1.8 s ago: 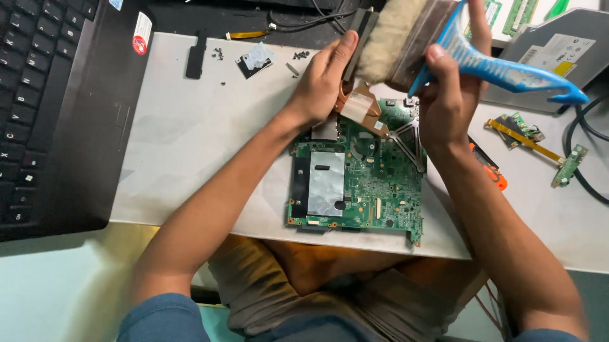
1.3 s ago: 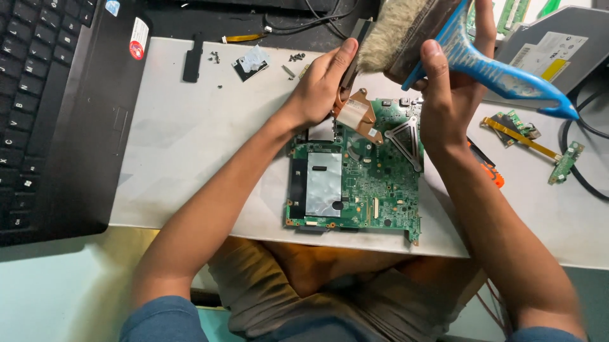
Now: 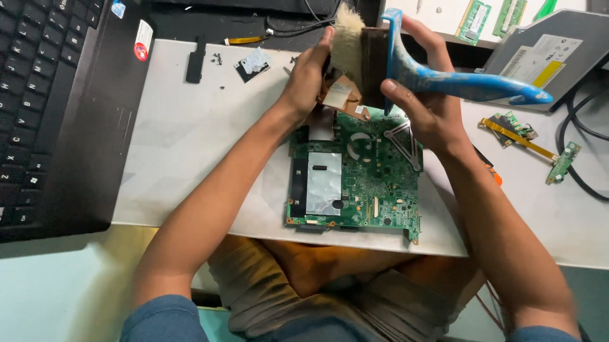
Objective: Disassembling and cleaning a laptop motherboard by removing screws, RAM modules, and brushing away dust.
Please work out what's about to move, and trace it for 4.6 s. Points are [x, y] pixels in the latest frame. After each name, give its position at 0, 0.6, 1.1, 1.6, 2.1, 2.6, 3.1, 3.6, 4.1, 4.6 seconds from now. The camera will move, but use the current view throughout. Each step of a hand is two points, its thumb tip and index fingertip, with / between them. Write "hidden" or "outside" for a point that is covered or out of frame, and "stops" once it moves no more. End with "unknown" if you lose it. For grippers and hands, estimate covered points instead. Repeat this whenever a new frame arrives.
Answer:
blue-handled paintbrush: [411, 72] [444, 45] [425, 53] [446, 51] [415, 69] [456, 43] [417, 73] [456, 55] [436, 61] [447, 59]
copper heatsink with fins: [336, 80] [347, 84] [343, 97] [347, 83] [341, 99] [349, 97] [340, 83] [353, 95] [342, 76] [352, 92]
left hand: [327, 37]/[351, 37] [343, 44]/[356, 78] [343, 55]/[351, 83] [336, 35]/[350, 65] [336, 59]/[358, 64] [350, 56]/[348, 96] [326, 30]/[344, 55] [351, 52]/[354, 87] [329, 30]/[346, 56] [352, 49]/[365, 78]
right hand: [385, 88]/[406, 20] [417, 51]/[453, 7] [411, 73]/[419, 23] [418, 70]/[441, 16] [387, 86]/[405, 33] [426, 43]/[467, 6] [405, 83]/[418, 34] [434, 55]/[462, 10] [417, 64]/[441, 17] [425, 61]/[452, 17]

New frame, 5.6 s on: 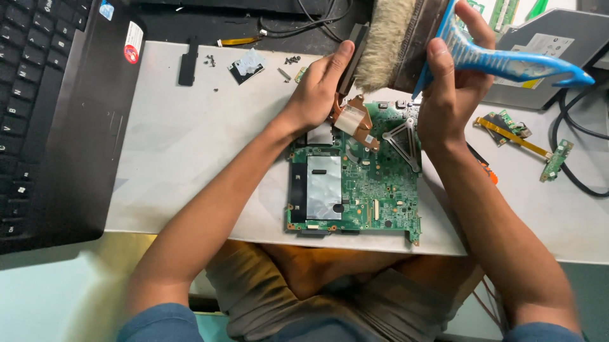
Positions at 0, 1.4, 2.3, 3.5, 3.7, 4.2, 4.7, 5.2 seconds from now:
blue-handled paintbrush: [457, 52] [421, 62] [433, 56] [427, 66] [426, 63] [422, 68] [429, 63] [461, 49]
copper heatsink with fins: [346, 93] [338, 83] [345, 90] [336, 82] [334, 82] [332, 80] [337, 91] [342, 93]
left hand: [346, 48]/[349, 87] [324, 38]/[339, 72] [334, 42]/[340, 82] [323, 34]/[342, 67] [323, 36]/[345, 67] [322, 33]/[338, 70] [331, 42]/[336, 84] [339, 51]/[339, 87]
right hand: [436, 52]/[459, 10] [395, 69]/[422, 20] [408, 60]/[433, 13] [404, 75]/[420, 23] [398, 74]/[422, 23] [403, 76]/[418, 28] [407, 69]/[425, 24] [427, 54]/[463, 6]

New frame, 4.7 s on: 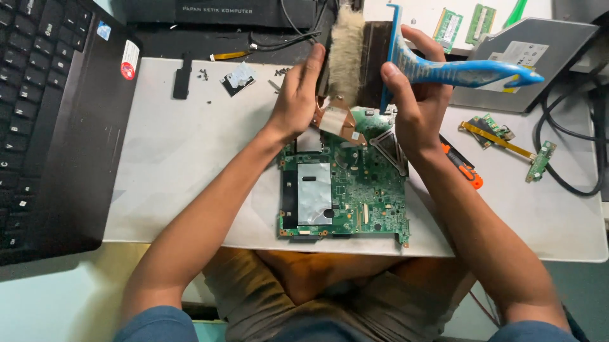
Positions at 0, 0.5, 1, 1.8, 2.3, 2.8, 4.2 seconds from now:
blue-handled paintbrush: [411, 67] [440, 53] [419, 61] [412, 66] [414, 63] [426, 52] [404, 71]
copper heatsink with fins: [325, 97] [331, 99] [329, 92] [326, 92] [319, 81] [325, 96] [331, 103]
left hand: [317, 51]/[324, 90] [326, 59]/[328, 93] [323, 55]/[337, 79] [316, 47]/[336, 77] [328, 52]/[322, 53] [336, 65]/[345, 93] [339, 78]/[352, 83]
right hand: [391, 74]/[405, 31] [408, 59]/[438, 13] [396, 65]/[415, 15] [398, 73]/[408, 25] [394, 67]/[415, 18] [411, 59]/[417, 11] [411, 58]/[427, 53]

